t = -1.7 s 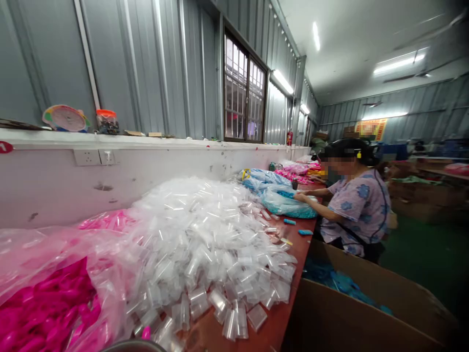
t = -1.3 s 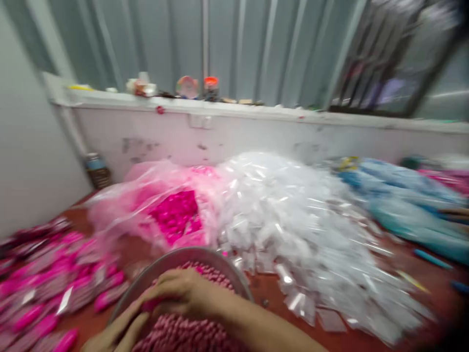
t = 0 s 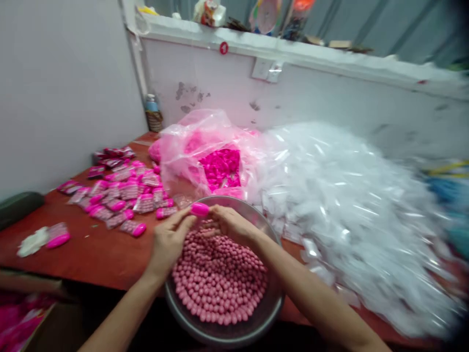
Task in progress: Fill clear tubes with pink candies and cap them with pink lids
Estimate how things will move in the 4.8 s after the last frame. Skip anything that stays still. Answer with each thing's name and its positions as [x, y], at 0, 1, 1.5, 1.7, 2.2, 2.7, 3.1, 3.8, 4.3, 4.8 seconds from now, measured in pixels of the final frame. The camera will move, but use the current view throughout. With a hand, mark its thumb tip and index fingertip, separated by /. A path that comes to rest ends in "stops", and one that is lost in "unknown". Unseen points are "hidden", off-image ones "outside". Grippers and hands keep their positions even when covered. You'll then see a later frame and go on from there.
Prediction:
clear plastic tube: hidden [264, 241] [244, 240] [235, 240] [213, 239] [218, 251] [211, 241] [214, 250] stops
pink tube lid: hidden [226, 217] [226, 217] [226, 217] [226, 217] [226, 217] [221, 215] [216, 242] [216, 247] [219, 246]
left hand: [192, 215]/[192, 204] [235, 255]/[240, 232] [199, 235]/[206, 223] [192, 233]/[197, 219] [212, 242]/[214, 230] [214, 251]/[221, 246] [212, 239]/[215, 232] [213, 250]/[224, 241] stops
right hand: [215, 207]/[203, 215] [278, 246]/[270, 239] [227, 238]/[223, 242] [209, 251]/[206, 253] [214, 253]/[217, 240] [225, 259]/[226, 254] [224, 218]/[223, 213] [219, 248]/[215, 243] [221, 256]/[215, 245] [224, 243]/[215, 241]

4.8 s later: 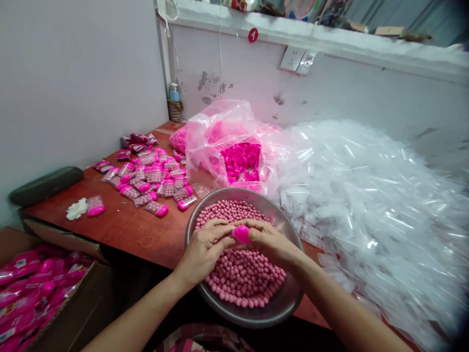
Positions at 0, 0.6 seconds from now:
clear plastic tube: [239, 239] [223, 213]
pink tube lid: [241, 234] [225, 206]
left hand: [236, 239]/[245, 229] [215, 208]/[219, 198]
right hand: [247, 231]/[237, 229] [241, 211]/[228, 212]

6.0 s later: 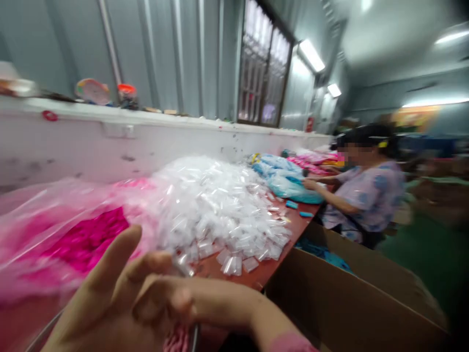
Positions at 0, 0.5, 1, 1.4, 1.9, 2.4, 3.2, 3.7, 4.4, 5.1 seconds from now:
clear plastic tube: hidden hidden hidden hidden [146, 298] [106, 351] outside outside stops
clear plastic tube: hidden hidden hidden hidden [98, 317] [80, 350] outside outside outside outside
pink tube lid: hidden hidden hidden hidden hidden hidden hidden hidden [125, 310] [82, 349]

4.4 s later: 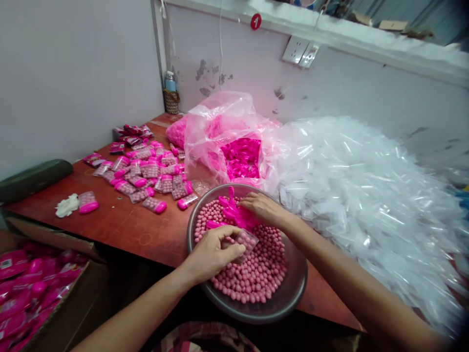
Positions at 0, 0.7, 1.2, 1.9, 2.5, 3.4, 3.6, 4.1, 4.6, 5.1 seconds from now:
handful of pink lids: [234, 212] [234, 212] [234, 212] [234, 212] [234, 212] [234, 212] [234, 212] [234, 212] [234, 212] [245, 219]
clear plastic tube: [246, 241] [237, 227] [243, 234] [244, 239] [241, 246] [243, 248] [240, 235] [149, 211] stops
pink tube lid: [245, 213] [245, 217] [246, 227] [249, 236] [244, 243] [246, 242] [244, 226] [203, 219] [160, 211] [160, 211]
clear plastic tube: hidden hidden hidden hidden hidden hidden hidden [311, 236] [305, 234] [266, 252]
left hand: [248, 249]/[250, 242] [246, 232]/[246, 229] [247, 246]/[250, 251] [247, 247]/[252, 252] [244, 252]/[250, 250] [244, 251]/[256, 245] [242, 236]/[249, 223] [218, 205]/[215, 193] [227, 218]/[224, 206] [241, 257]/[253, 243]
right hand: [246, 209]/[237, 209] [254, 224]/[243, 213] [252, 228]/[245, 225] [255, 246]/[250, 237] [252, 255]/[245, 251] [251, 245]/[245, 245] [260, 233]/[243, 228] [328, 232]/[322, 229] [311, 238]/[311, 235] [274, 248]/[266, 247]

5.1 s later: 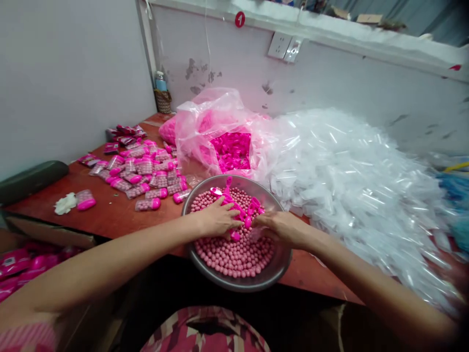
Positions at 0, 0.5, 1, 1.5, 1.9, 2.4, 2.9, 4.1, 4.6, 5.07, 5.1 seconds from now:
clear plastic tube: [255, 233] [248, 227] [240, 221] [241, 227] [227, 212] [225, 212] [231, 216] [228, 226] [233, 224] stops
pink tube lid: hidden hidden hidden hidden [234, 228] [229, 226] [238, 212] [228, 218] [237, 213] [233, 211] [233, 211]
left hand: [232, 240]/[244, 227] [228, 207]/[241, 198] [236, 223]/[243, 220] [240, 235]/[246, 228] [229, 216]/[231, 210] [224, 209]/[225, 205] [231, 211]/[235, 210] [227, 226]/[231, 233] [230, 219]/[237, 220] stops
right hand: [262, 229]/[255, 229] [230, 242]/[225, 243] [237, 233]/[236, 225] [245, 236]/[245, 232] [255, 237]/[255, 236] [234, 228]/[237, 227] [236, 217]/[232, 213] [238, 226]/[227, 218] [232, 231]/[230, 203] [229, 228]/[229, 200] [228, 228]/[229, 200]

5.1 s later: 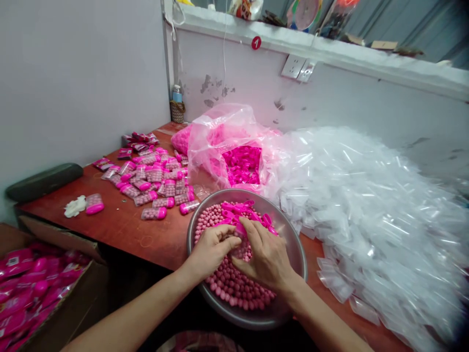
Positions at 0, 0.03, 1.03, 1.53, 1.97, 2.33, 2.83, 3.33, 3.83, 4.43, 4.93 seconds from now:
clear plastic tube: [240, 244] [241, 245] [198, 185] stops
pink tube lid: [242, 229] [242, 229] [205, 187] stops
clear plastic tube: hidden hidden [334, 263] [324, 244] [283, 239] [241, 234] [248, 241] [242, 236] [240, 232] [239, 234] [240, 238]
left hand: [243, 240]/[245, 239] [242, 240]/[245, 239] [210, 176]/[203, 159] [222, 216]/[220, 206] [217, 218]/[222, 211] [236, 238]/[240, 227] [249, 248]/[252, 238] [242, 239]/[245, 233] [232, 226]/[233, 219] [238, 231]/[243, 224] [237, 238]/[244, 237]
right hand: [238, 249]/[240, 218] [238, 248]/[241, 218] [338, 270]/[326, 258] [324, 251]/[318, 236] [232, 257]/[228, 260] [241, 245]/[244, 239] [254, 253]/[252, 245] [266, 274]/[262, 262] [264, 231]/[260, 232] [257, 236]/[250, 230] [261, 231]/[255, 215]

